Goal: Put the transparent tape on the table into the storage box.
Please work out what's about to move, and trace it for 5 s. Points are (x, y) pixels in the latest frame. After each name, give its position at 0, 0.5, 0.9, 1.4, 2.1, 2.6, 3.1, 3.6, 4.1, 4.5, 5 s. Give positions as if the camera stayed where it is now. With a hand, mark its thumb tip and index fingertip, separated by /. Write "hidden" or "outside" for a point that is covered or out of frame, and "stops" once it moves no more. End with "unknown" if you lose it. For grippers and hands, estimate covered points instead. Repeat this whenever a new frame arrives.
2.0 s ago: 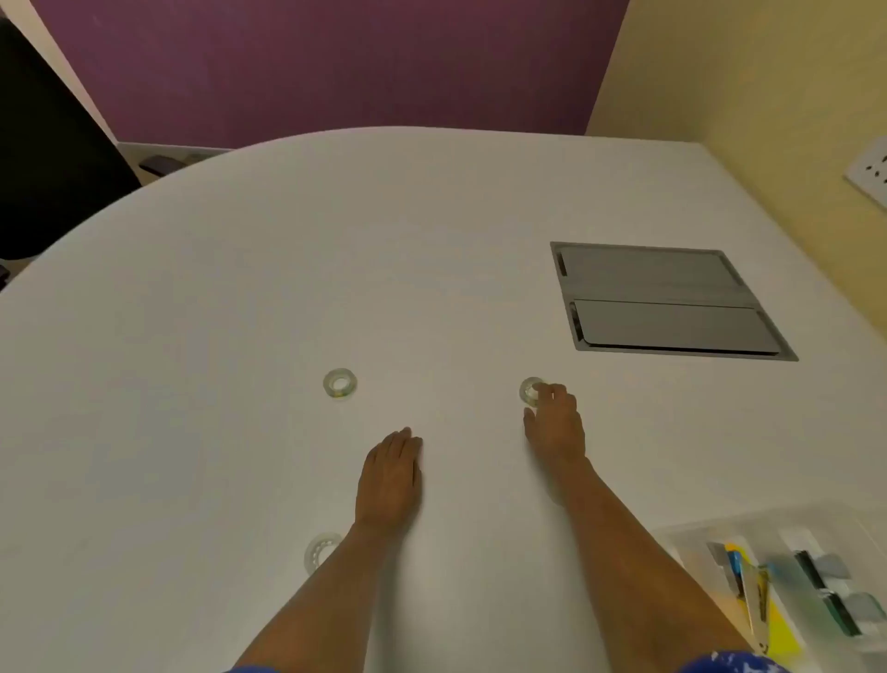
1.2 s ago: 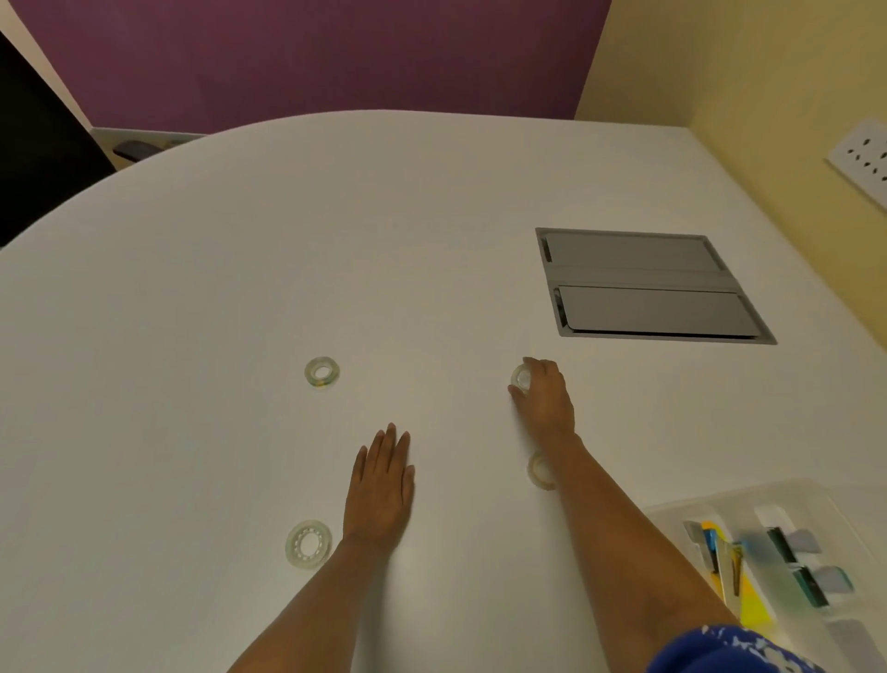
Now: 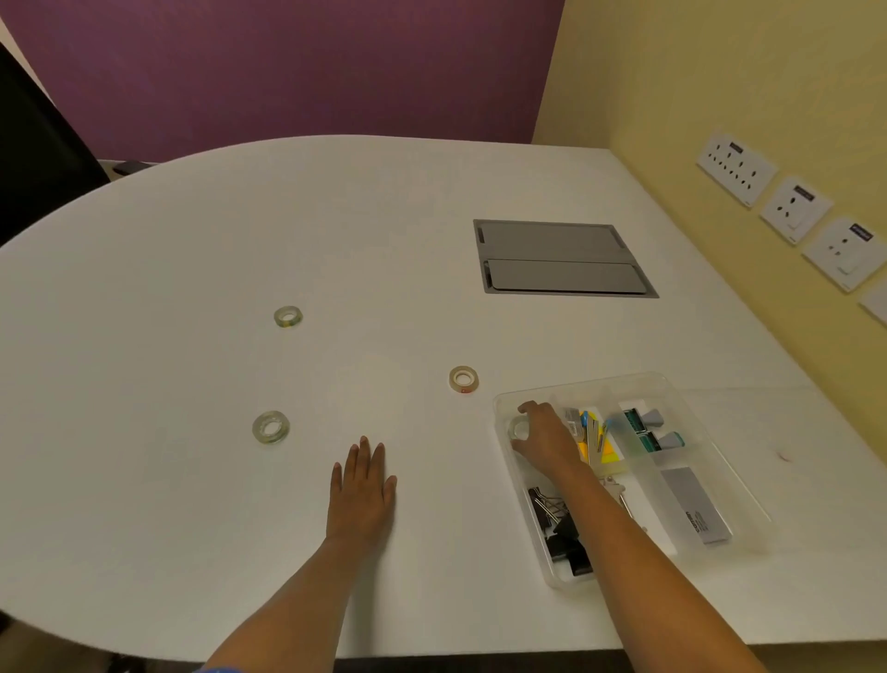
tan-tinted tape roll: (464, 379) (464, 379) (464, 379) (464, 379) (460, 378) (476, 360) (550, 413) (529, 421) (522, 424) stops
left hand: (386, 472)/(375, 437) (387, 470)/(375, 436) (388, 471)/(374, 436) (390, 461)/(377, 426) (395, 431)/(382, 397) (394, 431)/(384, 398) (393, 455)/(380, 420) (390, 478)/(377, 442) (391, 478)/(378, 442) (390, 478)/(377, 442) (351, 485)/(338, 446)
right hand: (512, 440)/(522, 409) (522, 450)/(528, 419) (514, 446)/(527, 415) (487, 385)/(486, 365) (449, 380)/(470, 364) (468, 367)/(482, 341) (541, 429)/(551, 397) (531, 434)/(530, 402) (524, 438)/(527, 410) (517, 441)/(525, 409) (455, 402)/(461, 376)

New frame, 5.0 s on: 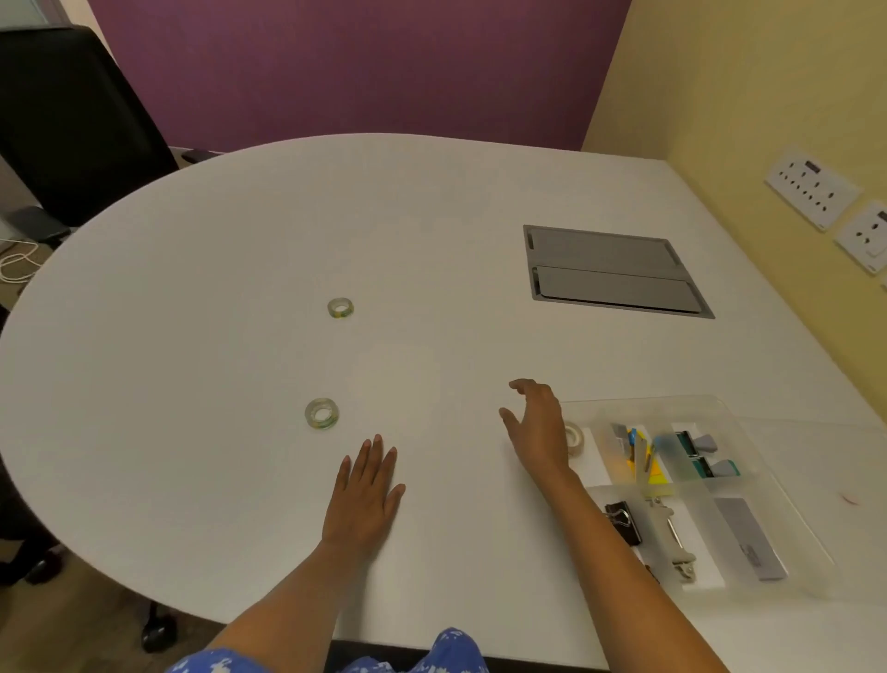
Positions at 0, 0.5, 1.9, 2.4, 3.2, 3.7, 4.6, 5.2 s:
clear tape roll: (322, 412) (322, 412) (549, 406) (588, 456) (588, 452) (587, 450) (580, 457) (580, 457)
left hand: (398, 478)/(387, 438) (292, 448)/(277, 412) (376, 449)/(366, 414) (419, 460)/(403, 426) (418, 461)/(403, 427) (412, 457)/(401, 422) (321, 396)/(315, 367) (317, 367)/(317, 345)
right hand: (507, 407)/(514, 382) (367, 411)/(377, 386) (541, 424)/(557, 392) (592, 461)/(597, 433) (595, 459)/(594, 439) (604, 451)/(597, 436) (397, 339)/(402, 325) (336, 322)/(337, 302)

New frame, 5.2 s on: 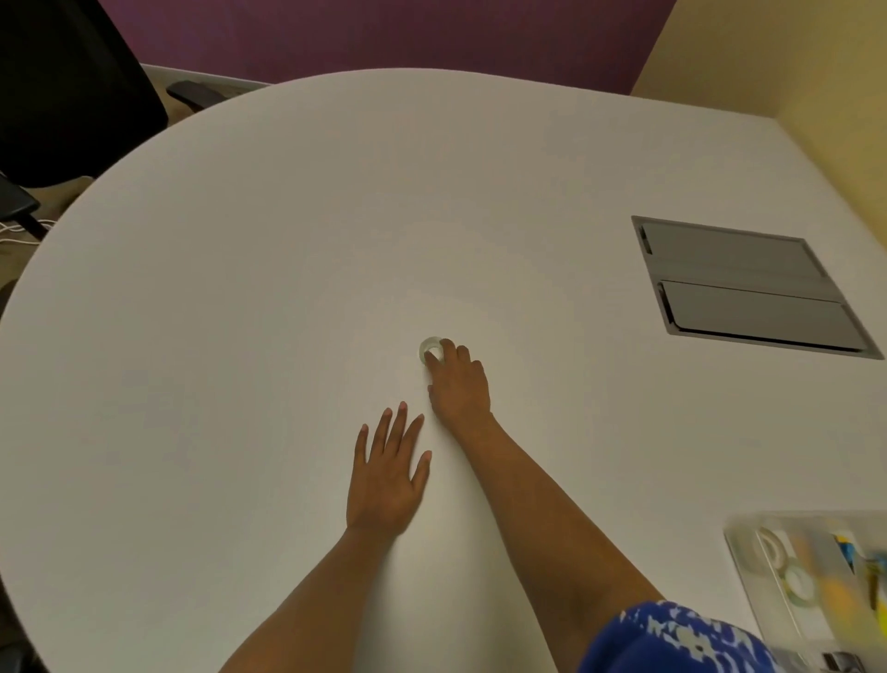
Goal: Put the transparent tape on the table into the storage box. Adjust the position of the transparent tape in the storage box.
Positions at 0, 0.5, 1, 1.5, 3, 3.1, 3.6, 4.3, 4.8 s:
clear tape roll with yellow-green mark: (432, 351) (428, 382) (530, 405) (767, 511) (811, 569) (810, 571) (819, 583) (830, 600) (830, 600)
left hand: (424, 452)/(414, 413) (423, 452)/(413, 412) (431, 494)/(416, 450) (551, 572)/(519, 521) (627, 619)/(599, 565) (624, 614)/(597, 561) (701, 571)/(685, 534) (804, 579)/(789, 538) (812, 570)/(805, 539)
right hand: (436, 380)/(433, 348) (425, 392)/(427, 363) (525, 418)/(530, 381) (768, 535)/(774, 495) (812, 581)/(797, 558) (811, 580)/(798, 558) (838, 567)/(820, 543) outside/(884, 535) (868, 549)/(847, 529)

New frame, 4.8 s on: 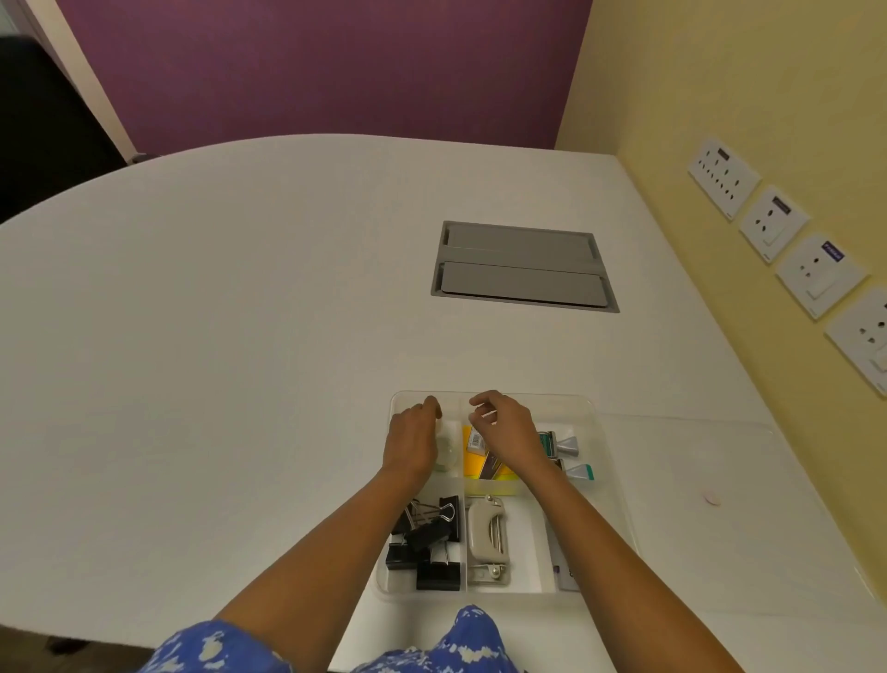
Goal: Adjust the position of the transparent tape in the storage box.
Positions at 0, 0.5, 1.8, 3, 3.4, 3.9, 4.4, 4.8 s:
tan-tinted tape roll: hidden (476, 402) (484, 404) (444, 465) stops
clear tape roll with yellow-green mark: (443, 450) (443, 450) hidden (435, 432) (439, 434) (434, 432) (438, 432) (441, 432)
left hand: (431, 429)/(436, 409) (448, 431)/(450, 400) (458, 442)/(454, 400) (409, 437)/(406, 425) (417, 430)/(412, 416) (432, 431)/(419, 413) (424, 440)/(414, 426) (416, 437)/(410, 423)
right hand: (474, 411)/(473, 402) (491, 397)/(485, 385) (495, 396)/(488, 385) (458, 432)/(450, 427) (458, 418)/(443, 405) (432, 429)/(433, 413) (434, 464)/(425, 445) (435, 461)/(427, 448)

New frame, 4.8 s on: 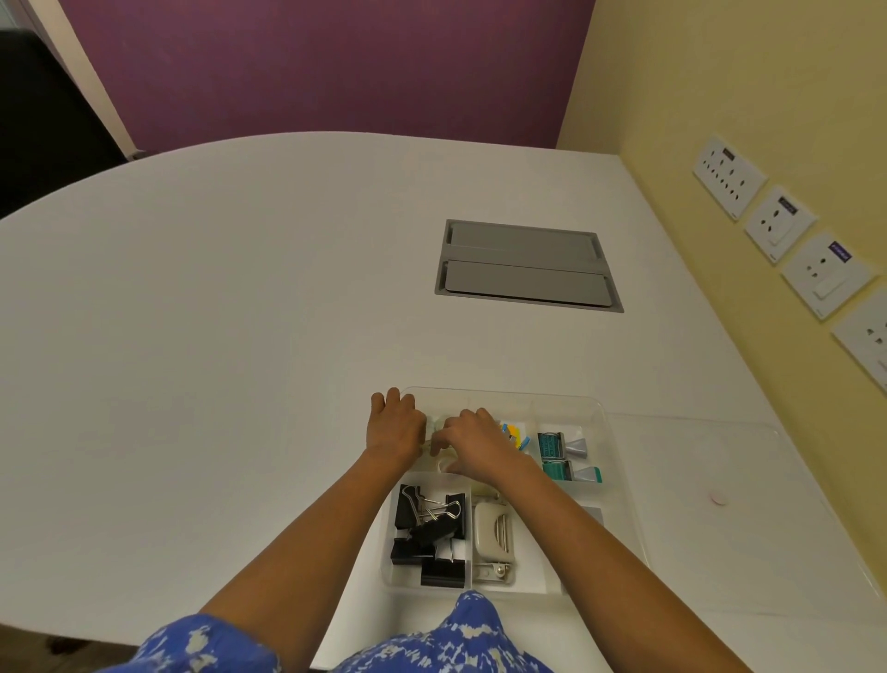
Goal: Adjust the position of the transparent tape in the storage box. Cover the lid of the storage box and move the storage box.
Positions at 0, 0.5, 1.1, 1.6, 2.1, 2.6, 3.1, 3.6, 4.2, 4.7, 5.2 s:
clear lid with orange dot: (717, 500) (717, 500) (717, 500) (717, 500) (717, 500) (717, 500) (717, 500) (717, 500) (717, 500) (739, 503) (782, 451)
left hand: (420, 436)/(414, 422) (432, 426)/(431, 405) (436, 425)/(429, 415) (435, 427)/(427, 415) (433, 418)/(433, 407) (408, 413)/(411, 417) (435, 438)/(435, 440) (627, 428)/(622, 412) (665, 481)/(626, 448) (680, 455)/(638, 436) (742, 351)/(692, 328)
right hand: (440, 461)/(432, 447) (457, 421)/(447, 402) (443, 429)/(445, 412) (437, 428)/(443, 410) (445, 423)/(443, 397) (472, 416)/(473, 398) (523, 449)/(522, 432) (713, 459)/(711, 440) (800, 495)/(820, 469) (799, 495)/(814, 474) (842, 479)/(833, 467)

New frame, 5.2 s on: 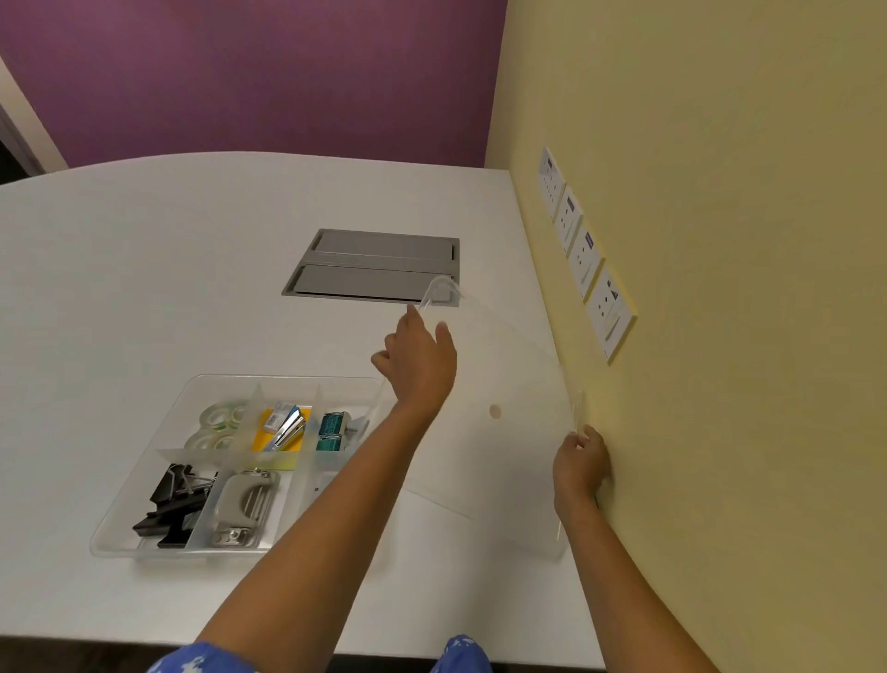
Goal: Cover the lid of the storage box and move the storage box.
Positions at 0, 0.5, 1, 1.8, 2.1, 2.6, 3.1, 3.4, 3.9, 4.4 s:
clear lid with orange dot: (495, 411) (426, 322) (320, 331) (261, 441) (260, 451) (278, 451) (285, 454) stops
left hand: (436, 320)/(408, 303) (302, 231)/(339, 236) (197, 332)/(211, 296) (161, 390)/(160, 417) (156, 397)/(152, 424) (177, 385)/(194, 394) (198, 376)/(208, 386) stops
right hand: (578, 438)/(583, 430) (583, 364)/(545, 358) (417, 351)/(435, 348) (363, 418)/(387, 415) (368, 425)/(390, 417) (386, 410)/(395, 404) (384, 380)/(391, 398) (379, 378)/(387, 398) (386, 379)/(386, 393) (389, 379)/(395, 394)

